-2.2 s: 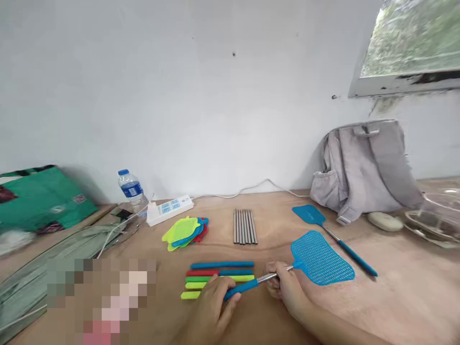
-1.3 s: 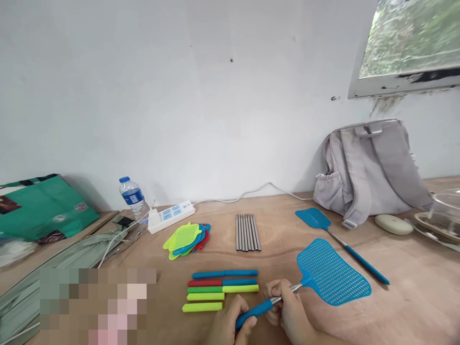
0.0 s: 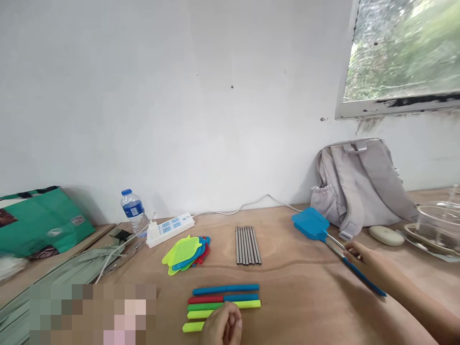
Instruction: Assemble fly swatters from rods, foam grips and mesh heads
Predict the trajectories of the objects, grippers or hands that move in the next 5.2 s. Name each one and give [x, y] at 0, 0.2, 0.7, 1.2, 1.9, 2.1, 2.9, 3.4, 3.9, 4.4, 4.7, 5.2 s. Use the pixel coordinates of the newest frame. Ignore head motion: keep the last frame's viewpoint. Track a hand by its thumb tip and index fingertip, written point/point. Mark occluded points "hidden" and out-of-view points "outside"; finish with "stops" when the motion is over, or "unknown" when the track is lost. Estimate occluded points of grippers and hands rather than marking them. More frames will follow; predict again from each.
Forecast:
metal rod: [257, 244] [257, 244] [257, 244] [256, 245] [283, 246] [294, 267] [293, 286] [299, 300] [292, 295] [290, 311] [295, 317] [317, 325]
lime foam grip: [245, 304] [245, 304] [245, 304] [245, 304] [243, 306] [244, 306] [247, 307] [261, 320] [260, 311] [250, 320] [256, 325] [265, 324]
right hand: [341, 253]/[342, 254] [343, 252]/[342, 254] [306, 267]/[298, 261] [264, 263]/[258, 260] [286, 251]/[286, 252] [285, 276]/[286, 273] [284, 278]/[281, 292] [283, 294]/[285, 312] [274, 293]/[280, 309] [284, 300]/[293, 316] [285, 303]/[295, 324] [278, 319]/[288, 341]

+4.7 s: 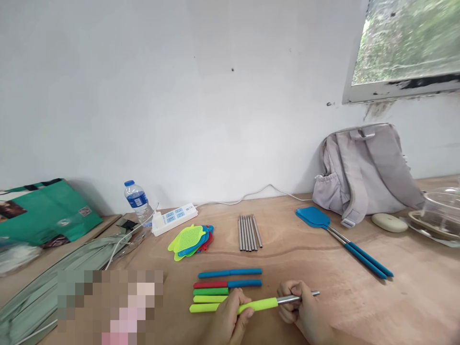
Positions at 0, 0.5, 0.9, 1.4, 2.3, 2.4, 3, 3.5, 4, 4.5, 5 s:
metal rod: [295, 298] [317, 306] [316, 274] [282, 247] [273, 255] [270, 261] [266, 275] [268, 276] [271, 282] [270, 284] [319, 226]
lime foam grip: [259, 305] [267, 304] [281, 280] [290, 283] [293, 260] [291, 263] [288, 272] [288, 272] [289, 277] [289, 280] [348, 240]
lime mesh swatter head: [188, 237] [188, 237] [192, 235] [193, 235] [222, 296] [221, 296] [222, 295] [224, 299] [229, 301] [227, 299] [283, 211]
left hand: [250, 308]/[250, 311] [255, 305]/[256, 294] [188, 251]/[191, 230] [191, 244]/[195, 239] [222, 274]/[220, 270] [222, 273]/[220, 271] [223, 272]/[215, 269] [225, 274]/[217, 272] [234, 287]/[225, 285] [228, 284]/[220, 281] [201, 269]/[198, 274]
right hand: [287, 286]/[296, 304] [279, 300]/[288, 319] [285, 277]/[290, 283] [282, 275]/[289, 281] [288, 266]/[281, 262] [287, 270]/[279, 265] [287, 280]/[276, 272] [288, 278]/[279, 276] [288, 287]/[288, 292] [288, 289]/[282, 290] [347, 249]/[337, 242]

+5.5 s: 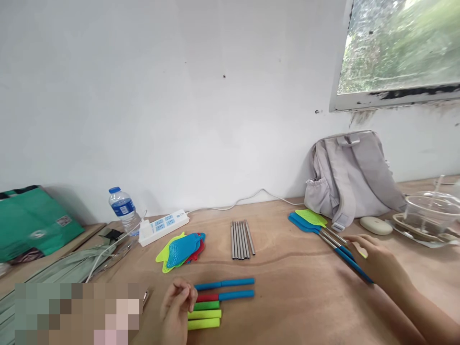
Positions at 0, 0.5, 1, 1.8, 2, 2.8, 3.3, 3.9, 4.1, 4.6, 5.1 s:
lime foam grip: [362, 251] [367, 260] stops
metal rod: [250, 237] [250, 237] [255, 239] [298, 289] [298, 287] [296, 290] [298, 305] [284, 298] [283, 300] [285, 309] [295, 264]
blue foam grip: [236, 295] [236, 295] [239, 297] [242, 289] [244, 290] [246, 305] [257, 323] [247, 320] [243, 319] [244, 323] [274, 302]
left hand: [190, 285]/[188, 295] [222, 304]/[230, 300] [234, 308]/[246, 295] [233, 301]/[241, 286] [233, 303]/[242, 287] [237, 316]/[248, 300] [255, 333]/[260, 329] [243, 322]/[248, 317] [240, 318]/[239, 312] [245, 318]/[239, 311] [200, 266]/[204, 252]
right hand: [345, 247]/[340, 246] [264, 261]/[256, 255] [264, 255]/[268, 258] [282, 282]/[279, 286] [289, 274]/[278, 286] [284, 280]/[280, 291] [271, 290]/[256, 303] [274, 283]/[280, 303] [277, 290]/[287, 307] [275, 299]/[285, 315] [276, 275]/[279, 282]

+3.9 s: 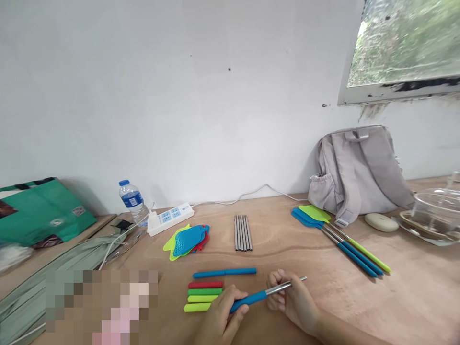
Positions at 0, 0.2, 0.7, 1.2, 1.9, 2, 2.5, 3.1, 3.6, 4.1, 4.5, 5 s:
metal rod: [285, 286] [283, 287] [285, 295] [296, 256] [262, 253] [264, 254] [263, 269] [256, 275] [261, 279] [263, 286] [262, 279] [339, 231]
blue foam grip: [249, 300] [246, 300] [247, 304] [270, 286] [289, 283] [289, 289] [287, 278] [277, 277] [280, 275] [282, 277] [284, 279] [366, 244]
blue mesh swatter head: [189, 240] [189, 240] [189, 240] [190, 238] [194, 238] [186, 238] [209, 286] [215, 289] [218, 294] [220, 298] [214, 285] [308, 216]
left hand: [245, 307]/[249, 302] [242, 303]/[242, 297] [247, 303]/[241, 297] [204, 255]/[209, 243] [184, 244]/[184, 237] [183, 244]/[174, 238] [201, 269]/[199, 260] [210, 270]/[208, 263] [223, 288]/[216, 276] [224, 297]/[214, 285] [200, 278]/[204, 272] [183, 270]/[183, 271]
right hand: [275, 272]/[280, 292] [278, 279]/[287, 295] [276, 287]/[285, 302] [278, 265]/[280, 273] [273, 267]/[273, 270] [273, 267]/[272, 269] [278, 278]/[271, 279] [275, 284]/[264, 278] [280, 281]/[273, 278] [276, 289]/[278, 291] [285, 283]/[273, 277] [354, 240]/[351, 239]

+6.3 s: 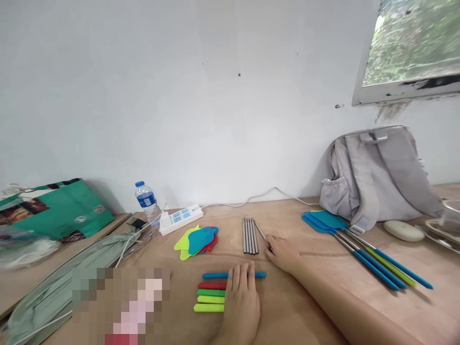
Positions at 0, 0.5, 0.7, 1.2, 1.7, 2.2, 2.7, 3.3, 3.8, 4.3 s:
metal rod: [262, 234] [297, 240] [308, 261] [313, 272] [310, 286] [301, 280] [301, 284] [320, 282] [310, 249] [271, 244]
blue foam grip: [253, 275] [272, 284] [271, 285] [275, 290] [282, 305] [275, 298] [276, 303] [292, 304] [295, 274] [292, 278]
left hand: [248, 288]/[255, 268] [268, 289]/[275, 282] [267, 291]/[273, 281] [272, 295]/[278, 282] [282, 316]/[287, 297] [278, 300]/[281, 288] [280, 307]/[282, 299] [288, 316]/[286, 291] [201, 248]/[202, 228] [199, 249]/[202, 238]
right hand: [269, 249]/[268, 249] [297, 252]/[296, 253] [295, 268]/[298, 267] [304, 259]/[297, 277] [285, 286]/[275, 297] [297, 264]/[305, 277] [296, 274]/[305, 287] [277, 299]/[279, 306] [284, 270]/[291, 272] [281, 269]/[286, 268]

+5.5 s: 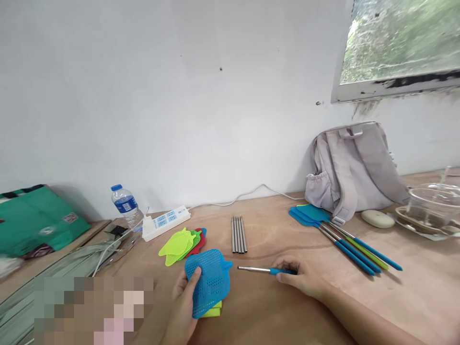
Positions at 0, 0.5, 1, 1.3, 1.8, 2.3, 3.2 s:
metal rod: [255, 269] [255, 269] [257, 272] [263, 277] [262, 284] [256, 280] [334, 231]
blue foam grip: [284, 272] [284, 272] [286, 270] [290, 270] [289, 277] [283, 277] [351, 245]
blue mesh swatter head: [208, 282] [212, 284] [214, 285] [220, 292] [219, 298] [210, 289] [309, 215]
left hand: [203, 267]/[200, 262] [207, 269]/[205, 261] [208, 269]/[205, 262] [222, 284]/[216, 277] [222, 290]/[212, 282] [200, 274]/[197, 274] [188, 278]/[185, 285]
right hand: [276, 277]/[273, 274] [275, 277]/[271, 274] [279, 275]/[276, 272] [282, 279]/[280, 274] [277, 284]/[280, 285] [281, 284]/[274, 280] [339, 243]/[332, 242]

